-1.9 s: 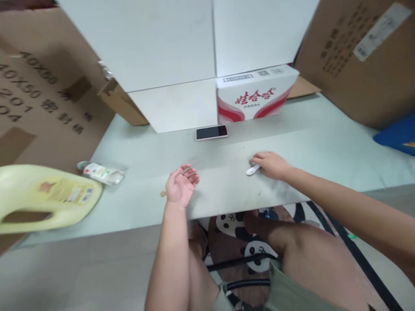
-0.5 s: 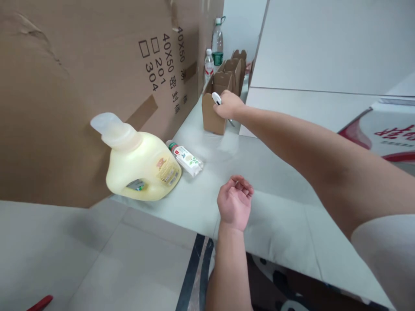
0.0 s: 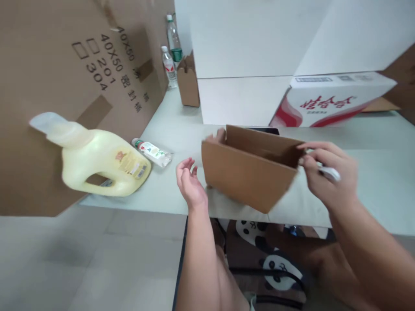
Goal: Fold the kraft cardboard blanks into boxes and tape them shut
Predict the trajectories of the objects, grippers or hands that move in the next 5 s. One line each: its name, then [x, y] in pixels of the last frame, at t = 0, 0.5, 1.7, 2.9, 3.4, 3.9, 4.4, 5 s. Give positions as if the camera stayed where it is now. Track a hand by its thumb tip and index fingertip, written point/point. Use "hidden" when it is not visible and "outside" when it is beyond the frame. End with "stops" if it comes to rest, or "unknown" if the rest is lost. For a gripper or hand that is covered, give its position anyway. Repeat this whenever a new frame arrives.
white utility knife: [326, 171] outside outside outside outside hidden hidden [414, 175]
kraft cardboard box: [252, 167] outside outside [404, 154] outside outside outside outside
left hand: [185, 167]/[189, 163] [270, 168]/[262, 161] [285, 167]/[272, 170] [253, 162]/[255, 164] [312, 191]/[312, 172] [343, 204]/[341, 186] [342, 203]/[345, 185] [294, 184]/[284, 164]
right hand: [300, 154]/[298, 166] [365, 185]/[339, 179] [355, 175]/[353, 170] [335, 192]/[324, 166] [357, 192]/[341, 172] outside/[400, 199] [397, 202]/[391, 211] [348, 180]/[340, 166]

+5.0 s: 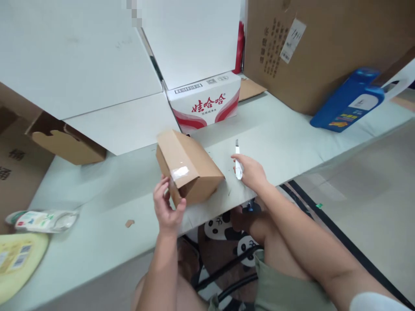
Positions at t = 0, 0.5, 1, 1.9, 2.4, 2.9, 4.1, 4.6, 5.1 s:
white utility knife: [238, 162] [235, 157] [235, 157] [235, 157] [235, 157] [235, 157] [235, 157] [229, 166] [125, 183]
kraft cardboard box: [188, 167] [190, 162] [193, 163] [199, 192] [192, 192] [209, 212] hidden [251, 93] [251, 93]
left hand: [184, 199]/[168, 185] [171, 193]/[168, 183] [178, 190]/[167, 179] [165, 196]/[160, 199] [149, 195]/[148, 200] [161, 191]/[166, 193] [142, 188]/[150, 188] [134, 192]/[143, 192] [92, 217]/[98, 215]
right hand: [237, 168]/[231, 158] [223, 185]/[219, 165] [210, 177]/[212, 160] [240, 171]/[232, 169] [245, 167]/[234, 169] [219, 178]/[224, 156] unknown

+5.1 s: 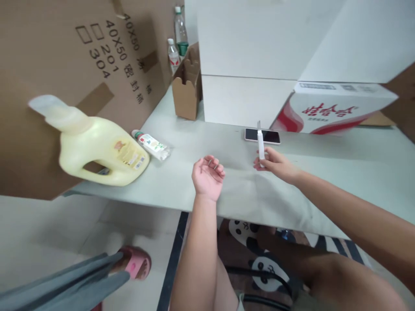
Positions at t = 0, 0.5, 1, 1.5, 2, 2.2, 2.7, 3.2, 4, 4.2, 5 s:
white utility knife: [261, 145] [187, 86] [211, 113] outside outside outside outside outside outside outside [388, 189]
kraft cardboard box: [187, 88] [186, 93] [195, 114] [295, 210] [276, 183] [281, 178] [283, 182] [279, 182] [296, 159] [304, 167] [294, 170]
left hand: [205, 158]/[211, 159] [182, 158]/[187, 157] [176, 164]/[179, 165] [252, 167]/[258, 165] [244, 152]/[243, 158] [270, 164]/[255, 157] [266, 165]/[262, 168] [261, 177]/[256, 174] [267, 171]/[267, 177] [284, 193]/[275, 201] [307, 201]/[312, 189]
right hand: [257, 162]/[259, 154] [181, 96]/[182, 96] [209, 115]/[213, 122] [347, 195]/[336, 189] [368, 199]/[339, 175] [363, 198]/[337, 177] [345, 190]/[343, 175] [341, 183]/[330, 173] [373, 216]/[342, 186] [384, 213]/[350, 197] [372, 188]/[374, 181]

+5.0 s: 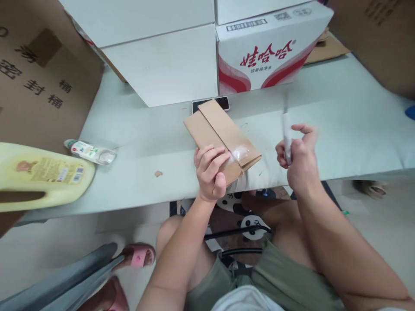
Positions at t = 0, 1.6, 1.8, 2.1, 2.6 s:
white utility knife: [287, 138] [291, 208] [308, 169] [273, 146] [268, 142]
kraft cardboard box: [222, 141] [223, 144] [223, 141] [210, 139] [215, 131]
left hand: [221, 172]/[231, 158] [226, 173]/[230, 163] [220, 170]/[224, 161] [197, 160]/[198, 158] [183, 156]/[188, 149]
right hand: [286, 139]/[290, 132] [281, 203]/[269, 204] [292, 170]/[285, 162] [249, 159]/[259, 137] [239, 159]/[238, 142]

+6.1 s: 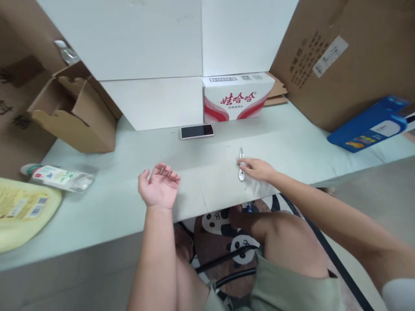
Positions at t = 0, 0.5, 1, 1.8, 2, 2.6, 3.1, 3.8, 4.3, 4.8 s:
white utility knife: [241, 166] [127, 171] [42, 127] [159, 162] [226, 181] [302, 139] [295, 147] [286, 156] [330, 146] [328, 171]
kraft cardboard box: [75, 116] [75, 116] [84, 123] [213, 171] [210, 167] [221, 162] [224, 164] [220, 166] [206, 153] [227, 167]
left hand: [147, 165]/[161, 168] [97, 187]/[112, 185] [84, 194]/[92, 192] [146, 192]/[164, 170] [133, 196]/[170, 166] [187, 176]/[200, 157] [196, 171]/[198, 158] [185, 170]/[191, 162] [182, 170]/[188, 169] [213, 178]/[209, 176]
right hand: [241, 169]/[240, 164] [188, 163]/[189, 157] [59, 134]/[59, 124] unknown

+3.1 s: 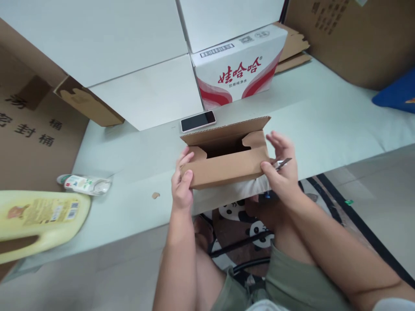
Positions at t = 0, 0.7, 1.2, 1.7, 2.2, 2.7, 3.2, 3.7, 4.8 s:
white utility knife: [280, 164] [286, 161] [264, 183] [297, 200] [290, 220] [273, 162] [226, 229] [196, 188] [250, 158]
kraft cardboard box: [227, 155] [224, 157] [207, 145] [232, 158] [212, 186] [225, 174] [233, 173] [230, 177] hidden
left hand: [190, 171]/[192, 155] [180, 170]/[185, 160] [179, 169]/[188, 166] [215, 173]/[214, 169] [183, 165]/[178, 151] [190, 166]/[188, 155] [194, 167]/[190, 155] [194, 168]/[194, 156] unknown
right hand: [261, 161]/[269, 135] [273, 154]/[267, 140] [252, 173]/[237, 151] [272, 196]/[242, 179] [273, 208]/[249, 210] [277, 157]/[279, 149] [241, 176]/[231, 160] [207, 175]/[201, 160] [255, 168]/[241, 158]

